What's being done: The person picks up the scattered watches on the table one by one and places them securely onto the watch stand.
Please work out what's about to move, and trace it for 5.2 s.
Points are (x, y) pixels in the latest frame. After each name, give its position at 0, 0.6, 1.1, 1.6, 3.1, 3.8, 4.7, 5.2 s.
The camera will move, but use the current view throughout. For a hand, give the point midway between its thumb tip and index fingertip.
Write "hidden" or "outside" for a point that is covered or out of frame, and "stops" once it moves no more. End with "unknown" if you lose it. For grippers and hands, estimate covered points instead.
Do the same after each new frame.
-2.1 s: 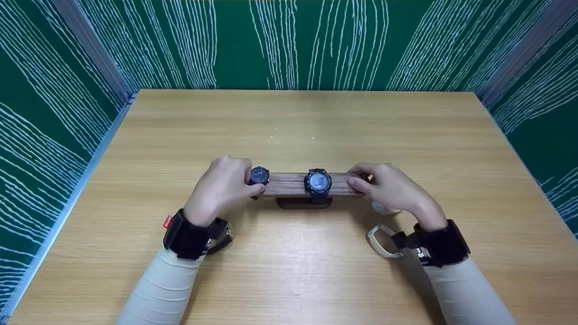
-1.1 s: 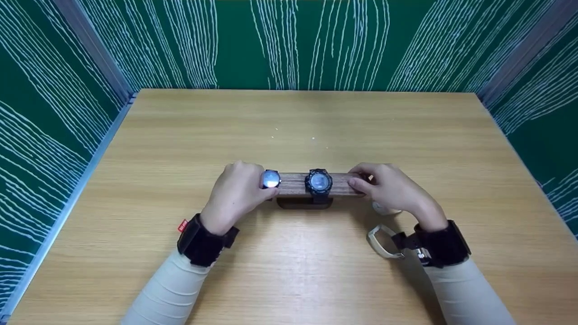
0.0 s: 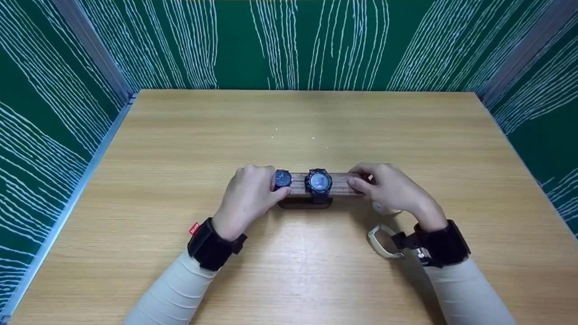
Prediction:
black smartwatch with smooth round face: (283, 180) (286, 179) (290, 181) stops
left hand: (292, 190) (297, 190) (301, 191) (303, 191) (307, 192) (307, 194) (305, 194) (281, 181)

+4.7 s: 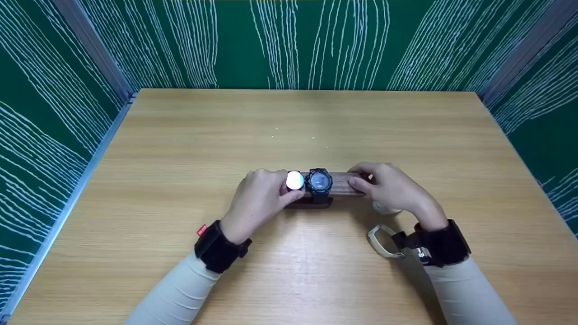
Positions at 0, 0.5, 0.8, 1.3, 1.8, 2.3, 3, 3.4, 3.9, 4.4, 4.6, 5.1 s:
rose-gold watch with dark strap: hidden (219, 238) (219, 238) (219, 237) (219, 237) (226, 230) (256, 186) (292, 175) (317, 173) stops
left hand: (305, 194) (282, 181) (256, 191) (231, 221) (233, 224) (236, 217) (265, 175) (296, 166) (320, 169) stops

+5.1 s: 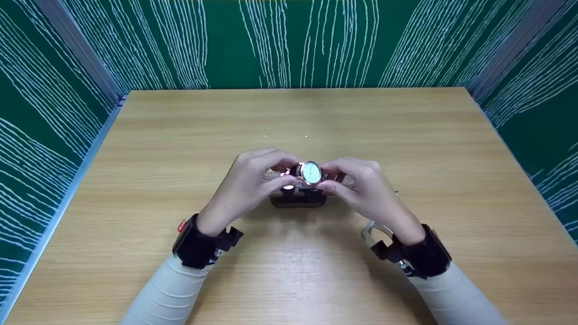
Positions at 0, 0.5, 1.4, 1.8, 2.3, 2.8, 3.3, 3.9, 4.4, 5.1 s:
rose-gold watch with dark strap: (310, 172) (321, 162) (357, 150) (358, 154) (355, 162) (353, 169) (353, 171) (353, 173) (353, 175) (350, 177)
left hand: (310, 172) (298, 161) (268, 174) (269, 178) stops
right hand: (329, 178) (343, 166) (376, 156) (375, 161) (375, 170) (373, 178) (371, 182) (371, 185) (370, 188) (367, 192)

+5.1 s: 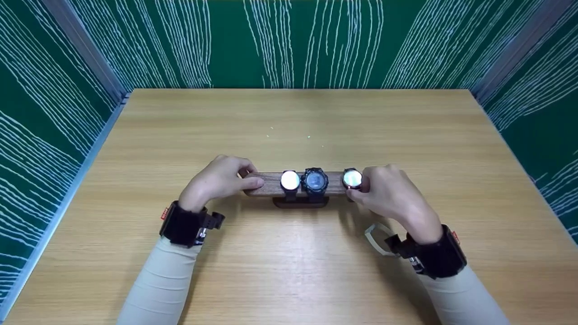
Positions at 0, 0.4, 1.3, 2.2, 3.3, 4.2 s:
rose-gold watch with dark strap: (352, 179) (348, 179) (341, 179) (338, 179) stops
left hand: (272, 180) (272, 180) (272, 179) (272, 179) (272, 180) (273, 164)
right hand: (369, 194) (364, 194) (358, 194) (354, 195) (351, 197) (389, 173)

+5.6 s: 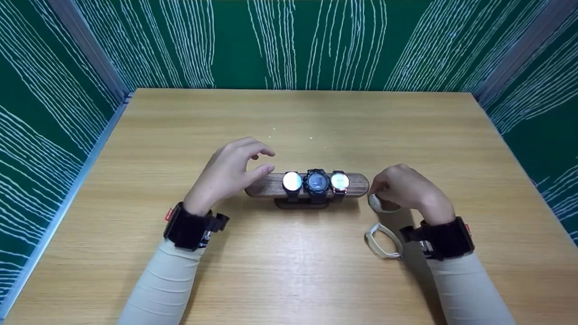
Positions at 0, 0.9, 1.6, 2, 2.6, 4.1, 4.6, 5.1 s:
small white analog watch: (378, 203) (377, 170) (325, 180) (318, 186) (319, 180) (314, 185) (295, 167) (271, 152)
left hand: (285, 160) (296, 159) (330, 181) (331, 187) (325, 182) (316, 183) (298, 166) (275, 150)
right hand: (385, 193) (392, 165) (349, 178) (340, 183) (344, 181) (335, 187) (357, 170) (368, 170)

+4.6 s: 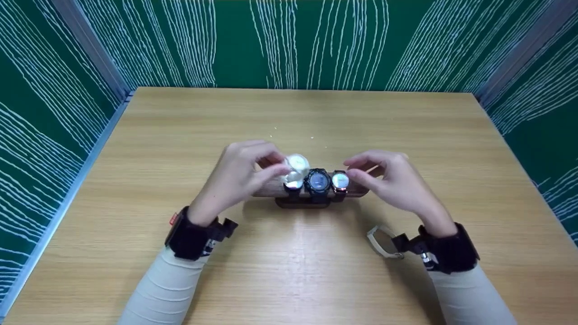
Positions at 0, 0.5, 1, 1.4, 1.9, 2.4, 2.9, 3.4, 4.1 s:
small white analog watch: (296, 166) (272, 151) (258, 152) (257, 156) (250, 168) (252, 173) (254, 175) stops
left hand: (299, 165) (276, 149) (264, 151) (265, 154) (259, 168) (259, 179) (259, 185) (261, 188) (262, 191)
right hand: (358, 170) (369, 169) (366, 179) stops

